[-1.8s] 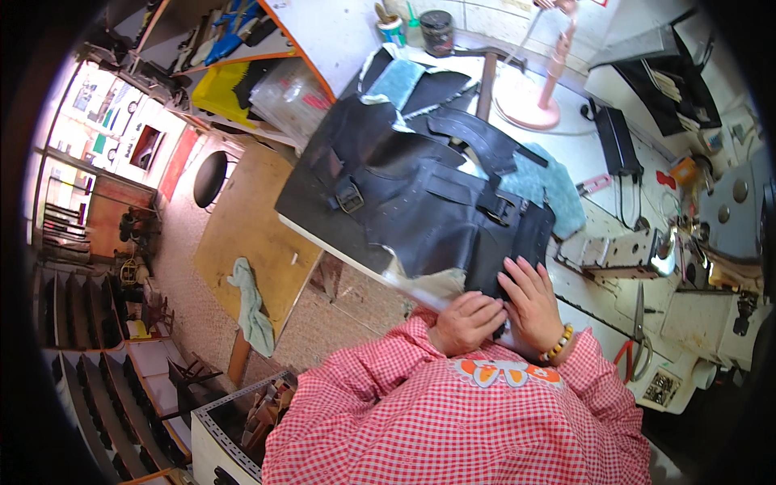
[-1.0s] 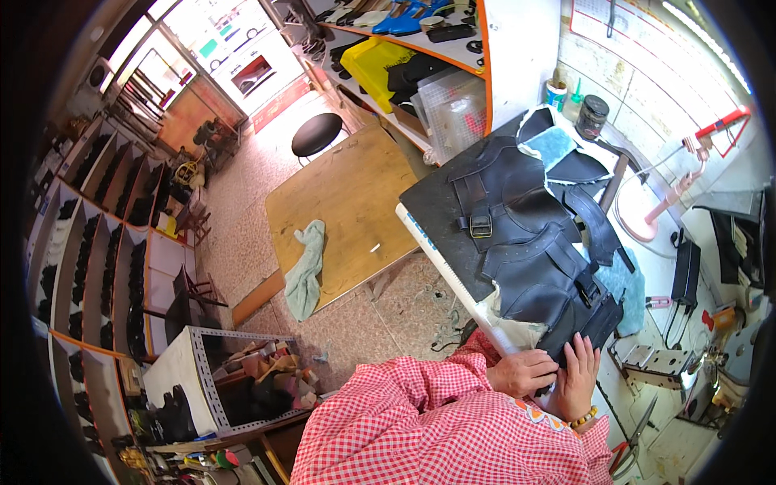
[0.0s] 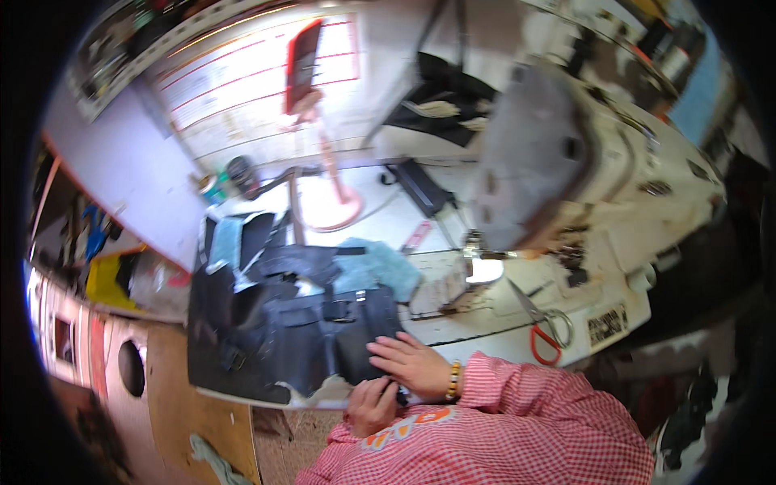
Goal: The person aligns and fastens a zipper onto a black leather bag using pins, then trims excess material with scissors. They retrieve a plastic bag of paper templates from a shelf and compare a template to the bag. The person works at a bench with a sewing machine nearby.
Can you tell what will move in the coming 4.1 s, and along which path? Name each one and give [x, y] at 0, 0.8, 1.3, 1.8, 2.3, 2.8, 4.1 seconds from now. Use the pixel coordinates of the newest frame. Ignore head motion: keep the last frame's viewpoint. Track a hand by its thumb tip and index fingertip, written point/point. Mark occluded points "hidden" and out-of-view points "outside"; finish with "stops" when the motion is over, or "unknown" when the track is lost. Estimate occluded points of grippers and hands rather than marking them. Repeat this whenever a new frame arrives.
left hand: [393, 393]/[394, 384] [397, 393]/[397, 379] [401, 394]/[396, 380] [212, 374]/[210, 375] [164, 303]/[155, 301] [190, 288]/[184, 274] [194, 287]/[196, 282]
right hand: [397, 377]/[375, 359] [399, 372]/[380, 356] [407, 367]/[386, 352] [308, 411]/[280, 398] [279, 426]/[251, 414] [277, 432]/[256, 416] [273, 433]/[258, 419]

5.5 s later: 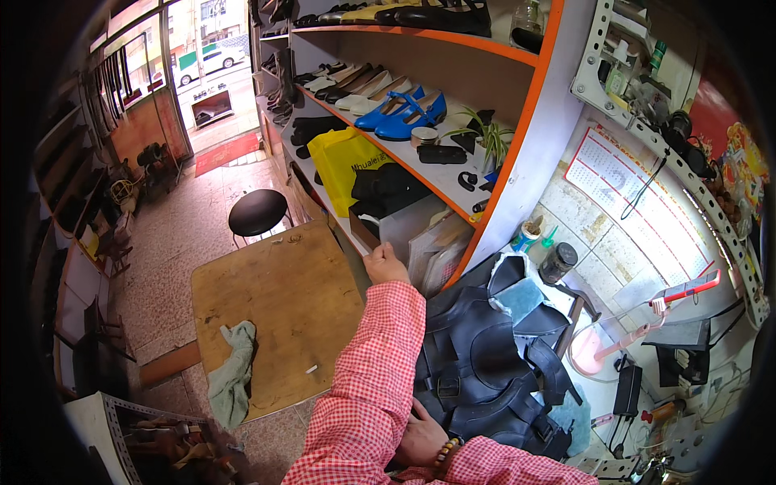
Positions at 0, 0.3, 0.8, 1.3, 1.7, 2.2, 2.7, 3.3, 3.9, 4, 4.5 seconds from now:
clear folder of white paper templates: [410, 230] [391, 230] [357, 238] [410, 237] [410, 237] hidden hidden hidden hidden hidden hidden
clear folder of tan and blue templates: hidden hidden hidden hidden hidden [422, 248] [424, 242] [391, 231] [386, 229] [383, 229] [384, 243]
left hand: [388, 244]/[387, 246] [348, 222]/[348, 224] [297, 242]/[303, 243] [408, 268]/[408, 262] [441, 262]/[433, 253] [448, 267]/[445, 265] [410, 262]/[386, 260] [362, 226]/[361, 225] [349, 223]/[351, 225] [347, 225]/[348, 228] [363, 250]/[365, 253]
right hand: [386, 447]/[375, 424] [384, 447]/[386, 428] [385, 447]/[389, 430] [384, 448]/[388, 429] [383, 445]/[379, 419] [384, 444]/[375, 417] [384, 444]/[383, 424] [384, 446]/[390, 431] stops

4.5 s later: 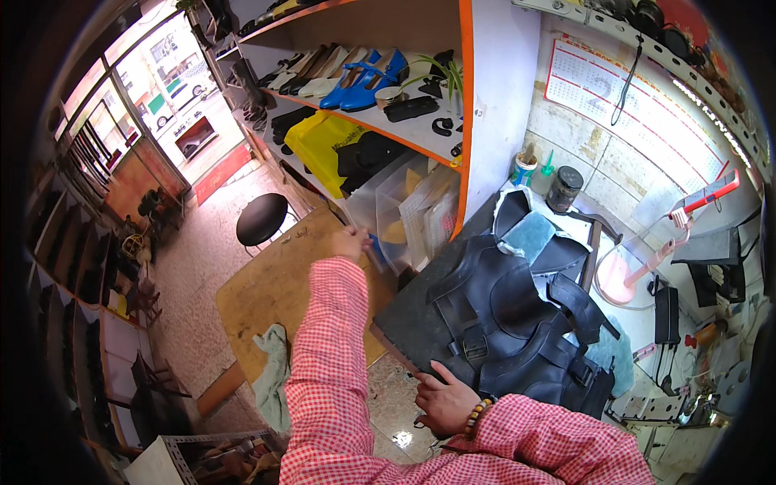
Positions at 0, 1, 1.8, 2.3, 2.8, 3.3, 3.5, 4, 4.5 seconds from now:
clear grid-pattern folder of paper templates: hidden [398, 198] [403, 204] [402, 202] [398, 199] [359, 216] [338, 250] [555, 361] [570, 398]
red and white curved card template: hidden hidden [419, 203] [419, 203] [395, 209] [356, 218] [342, 252] [537, 385] [558, 418]
left hand: [363, 225]/[366, 227] [377, 201]/[380, 205] [442, 242]/[439, 229] [422, 232]/[415, 221] [398, 223]/[388, 224] [305, 194]/[303, 193] [215, 251]/[229, 254] [450, 377]/[404, 347] [536, 409]/[548, 370]
right hand: [420, 418]/[424, 401] [420, 417]/[426, 402] [422, 418]/[427, 401] [422, 418]/[427, 401] [420, 415]/[423, 400] [419, 411]/[423, 395] [408, 419]/[404, 392] [588, 404]/[578, 380] [590, 422]/[582, 404]

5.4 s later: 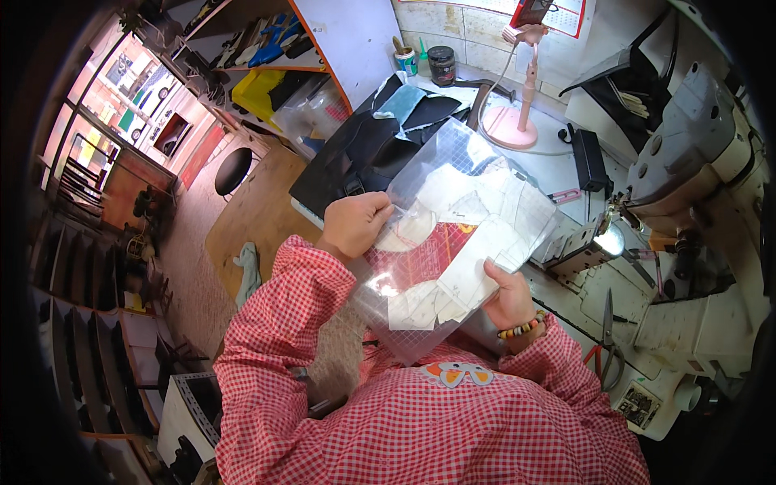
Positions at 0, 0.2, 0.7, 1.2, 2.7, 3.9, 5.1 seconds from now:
clear grid-pattern folder of paper templates: [446, 242] [445, 246] [434, 242] [429, 236] [310, 279] [299, 272] [378, 233]
red and white curved card template: [422, 257] [420, 259] [414, 259] [402, 262] [303, 319] [301, 313] [369, 278]
left hand: [389, 210]/[384, 212] [393, 218]/[390, 214] [344, 162]/[341, 171] [371, 192]/[377, 180] [276, 320]/[287, 311] [280, 316]/[287, 309] [371, 266]/[374, 258]
right hand: [487, 261]/[476, 244] [483, 259]/[472, 242] [481, 261]/[472, 245] [468, 263]/[459, 246] [343, 311]/[334, 298] [340, 307]/[329, 294] [419, 267]/[408, 251]

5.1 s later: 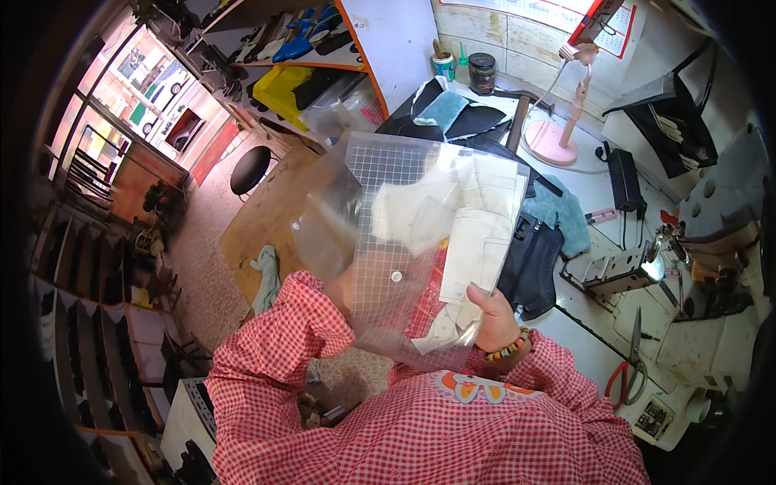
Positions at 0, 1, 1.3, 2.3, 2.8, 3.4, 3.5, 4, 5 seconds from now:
clear grid-pattern folder of paper templates: [424, 249] [467, 221] [515, 169] [498, 194] [498, 194] [498, 194] [498, 194] [494, 157] [490, 159]
red and white curved card template: [418, 297] [310, 184] [354, 194] [543, 287] [529, 271] [585, 290] [607, 304] [519, 290] [500, 273]
left hand: [419, 284]/[421, 275] [296, 195]/[288, 176] [342, 217]/[352, 204] [479, 315]/[487, 301] [489, 325]/[494, 318] [499, 309]/[504, 290] [507, 307]/[513, 283] [470, 234]/[468, 217] [477, 313]/[479, 275]
right hand: [468, 286]/[454, 267] [524, 251]/[507, 234] [554, 191]/[534, 184] [580, 268]/[570, 269] [568, 248]/[561, 245] [596, 317]/[586, 302] [601, 330]/[600, 310] [521, 328]/[523, 309] [513, 311]/[512, 287]

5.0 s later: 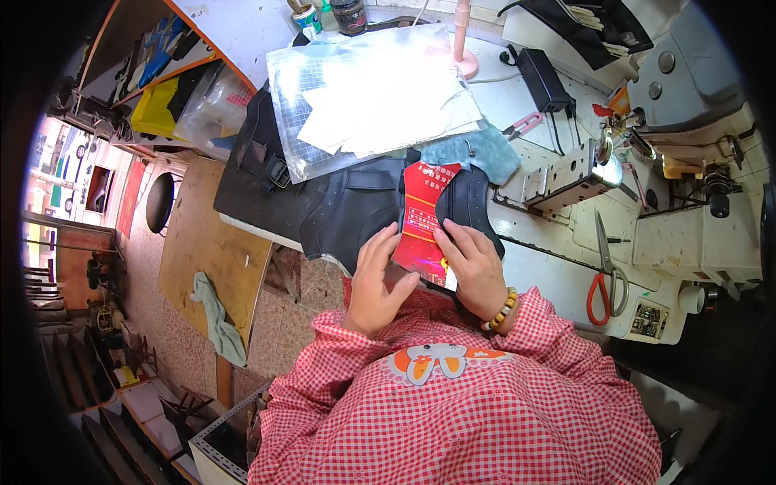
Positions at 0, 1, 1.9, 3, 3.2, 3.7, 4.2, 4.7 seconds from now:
red and white curved card template: [422, 221] [302, 212] [495, 245] [469, 259] [453, 243] [437, 225] [438, 231] [433, 234]
left hand: [410, 274]/[397, 232] [257, 214]/[248, 194] [446, 312]/[445, 289] [414, 295]/[417, 308] [412, 283]/[413, 295] [413, 275]/[413, 285] [398, 268]/[401, 274] [389, 231]/[357, 223]
right hand: [452, 258]/[440, 232] [503, 265]/[504, 240] [502, 254]/[490, 245] [512, 249]/[507, 240] [495, 222]/[492, 206] [468, 203]/[475, 168] [470, 213]/[476, 172] [464, 217]/[469, 176]

